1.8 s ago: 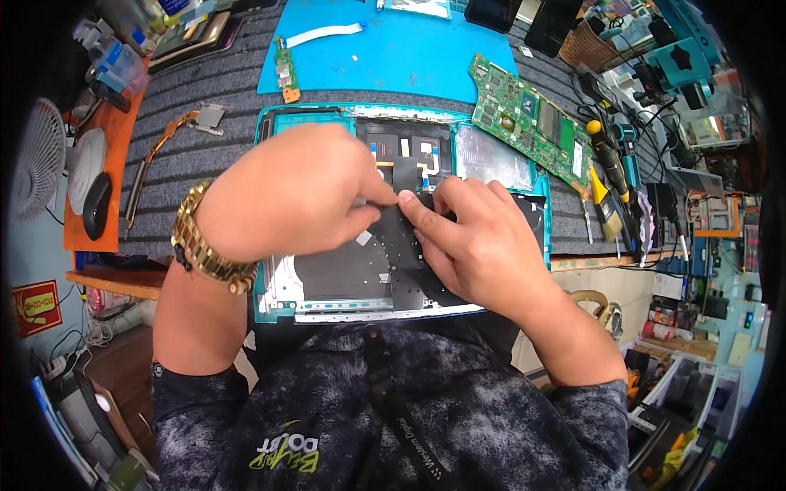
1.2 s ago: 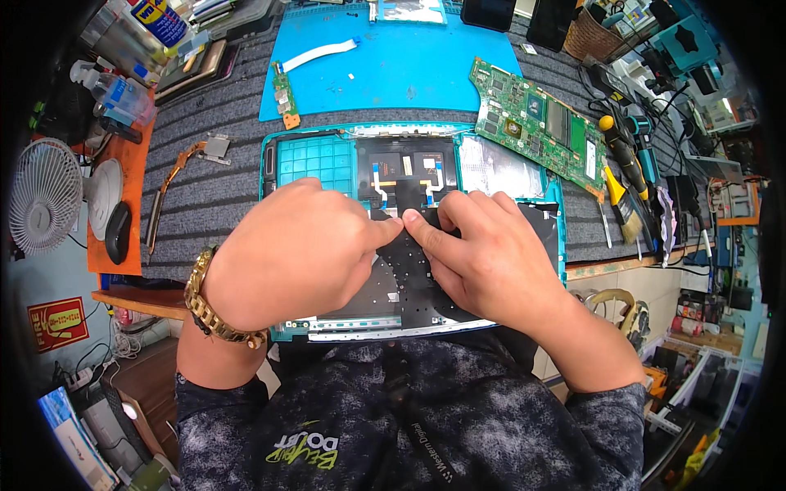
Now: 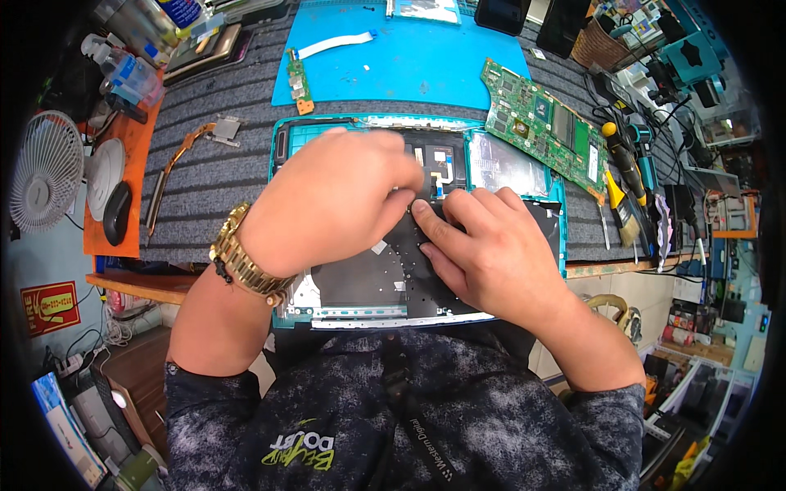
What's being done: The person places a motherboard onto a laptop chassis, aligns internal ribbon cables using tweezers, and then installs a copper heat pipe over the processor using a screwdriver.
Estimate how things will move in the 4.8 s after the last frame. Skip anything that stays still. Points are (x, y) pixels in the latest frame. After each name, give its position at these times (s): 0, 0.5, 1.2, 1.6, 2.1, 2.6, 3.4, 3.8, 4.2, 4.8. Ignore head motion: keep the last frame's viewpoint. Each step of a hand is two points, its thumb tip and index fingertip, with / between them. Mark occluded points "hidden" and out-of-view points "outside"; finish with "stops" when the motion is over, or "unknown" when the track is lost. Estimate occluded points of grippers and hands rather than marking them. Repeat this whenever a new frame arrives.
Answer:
left hand: (396, 196)/(407, 183) (409, 190)/(405, 165) (410, 191)/(405, 166) (412, 193)/(407, 166) (409, 192)/(406, 166) (410, 191)/(407, 165) (407, 212)/(407, 169) (415, 210)/(407, 169) (422, 210)/(409, 167) (411, 209)/(411, 166)
right hand: (435, 251)/(416, 210) (437, 250)/(417, 210) (437, 250)/(416, 214) (439, 255)/(434, 222) (428, 253)/(418, 221) (436, 251)/(427, 221) (471, 243)/(460, 197) (566, 184)/(568, 82) (565, 191)/(551, 88) (566, 182)/(559, 76)

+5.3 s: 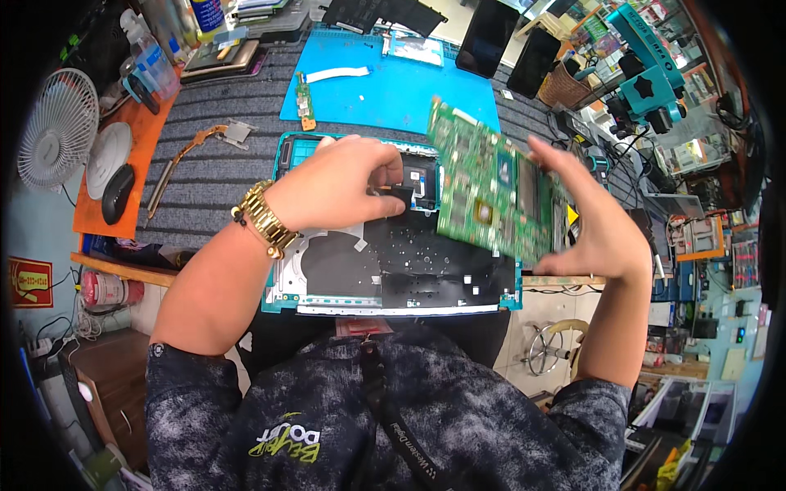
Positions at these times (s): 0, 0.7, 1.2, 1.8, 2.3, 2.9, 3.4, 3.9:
green laptop motherboard: (501, 194) (431, 268) (429, 260) (423, 259) (427, 254) (429, 252) (435, 254) (435, 255)
left hand: (388, 209)/(387, 184) (392, 186)/(389, 179) (388, 214)/(398, 170) (367, 320)/(400, 207) (359, 308)/(390, 211) (358, 310)/(388, 211) (356, 308)/(389, 209) (364, 314)/(390, 208)
right hand: (543, 265)/(532, 141) (485, 317)/(449, 225) (483, 311)/(454, 223) (476, 304)/(457, 227) (512, 263)/(530, 200) (521, 247)/(528, 220) (509, 250)/(519, 219) (511, 251)/(519, 222)

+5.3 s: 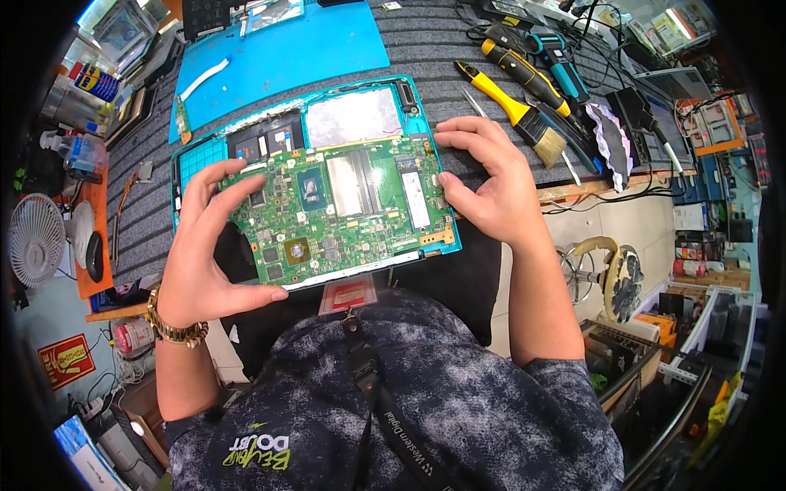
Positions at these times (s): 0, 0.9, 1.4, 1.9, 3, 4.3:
metal tweezers: (475, 104) (475, 104) (475, 104) (475, 104) (475, 104) (278, 97)
left hand: (280, 294)/(257, 182) (293, 296)/(272, 188) (293, 295)/(270, 190) (283, 286)/(262, 194) (297, 292)/(276, 210) (245, 208)/(238, 174)
right hand: (445, 178)/(443, 141) (450, 179)/(445, 139) (453, 179)/(446, 138) (449, 179)/(444, 134) (510, 117)/(511, 88) (340, 102)/(333, 92)

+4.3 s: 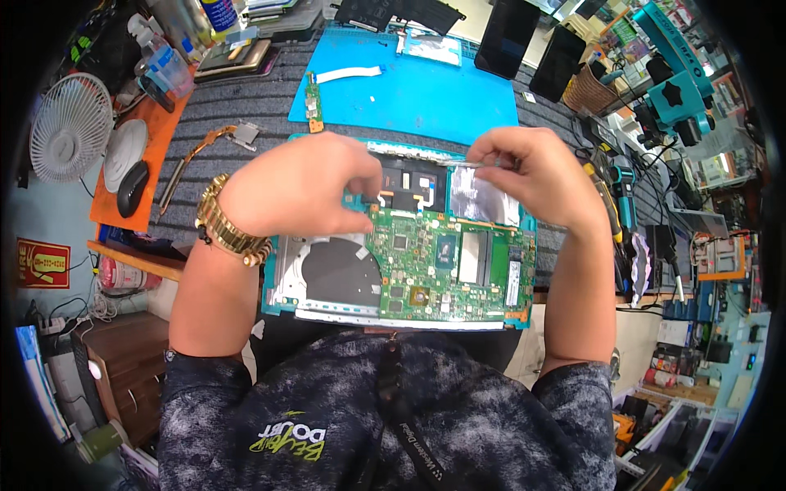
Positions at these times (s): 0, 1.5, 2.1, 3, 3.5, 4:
metal tweezers: (476, 164) (424, 201) (407, 211) (469, 199) (463, 203) (463, 207)
left hand: (360, 229)/(365, 193) (355, 225)/(363, 212) (359, 237)/(363, 210) (359, 248)/(368, 208) (353, 248)/(375, 218) (357, 246)/(373, 218)
right hand: (482, 175)/(481, 164) (453, 204)/(443, 189) (434, 214)/(422, 198) (465, 212)/(468, 197) (464, 224)/(471, 206) (469, 230)/(473, 210)

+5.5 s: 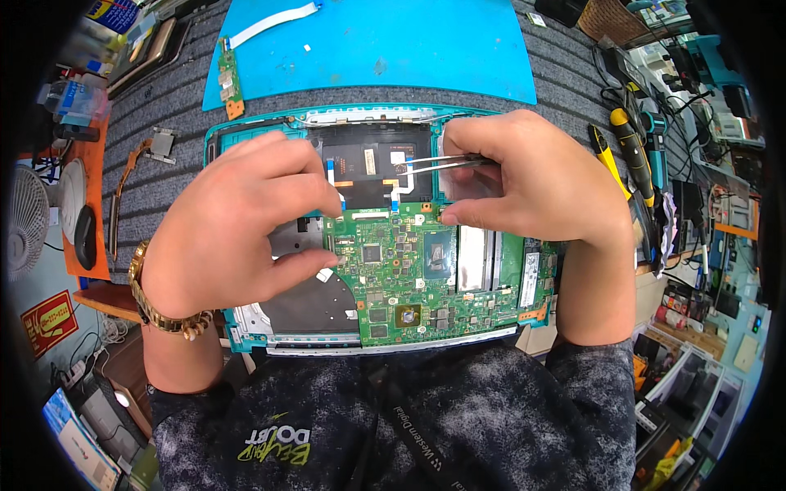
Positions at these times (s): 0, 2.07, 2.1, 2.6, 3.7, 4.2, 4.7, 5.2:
metal tweezers: (446, 162) (449, 151) (449, 151) (448, 152) (450, 152) (449, 152) (472, 139) (455, 150)
left hand: (313, 260)/(327, 213) (346, 300)/(369, 228) (346, 300)/(369, 228) (345, 301)/(369, 234) (338, 300)/(367, 230) (340, 297)/(369, 229) (338, 299)/(376, 241) (334, 294)/(397, 274)
right hand: (455, 208)/(464, 169) (458, 204)/(459, 152) (457, 204)/(458, 151) (456, 206)/(460, 156) (459, 205)/(459, 152) (460, 205)/(458, 151) (486, 190)/(492, 144) (472, 193)/(480, 154)

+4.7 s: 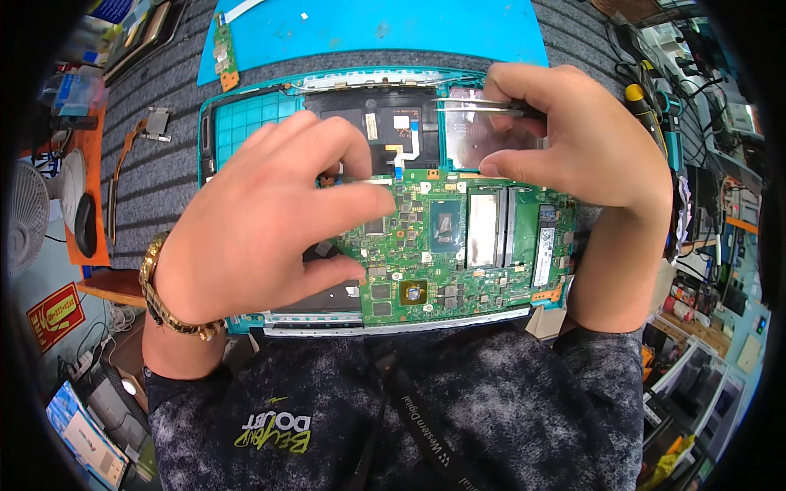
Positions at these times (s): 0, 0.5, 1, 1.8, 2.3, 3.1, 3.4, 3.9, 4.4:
green laptop motherboard: (450, 247) (451, 246) (451, 247) (450, 247) (452, 245) (454, 245) (454, 245) (436, 251) (466, 259)
metal tweezers: (481, 107) (463, 117) (459, 116) (474, 112) (487, 107) (497, 102) (508, 98) hidden hidden
left hand: (339, 276)/(379, 212) (335, 270)/(401, 248) (330, 272)/(401, 246) (317, 258)/(385, 190) (329, 260)/(388, 195) (331, 249)/(415, 167) (333, 239)/(386, 165) (347, 226)/(343, 188) (363, 218)/(366, 179)
right hand: (497, 160)/(503, 112) (482, 163)/(491, 122) (482, 165)/(489, 123) (492, 163)/(499, 121) (486, 164)/(508, 123) (497, 161)/(515, 124) (492, 148)/(503, 131) (494, 160)/(419, 148) (513, 139)/(487, 131)

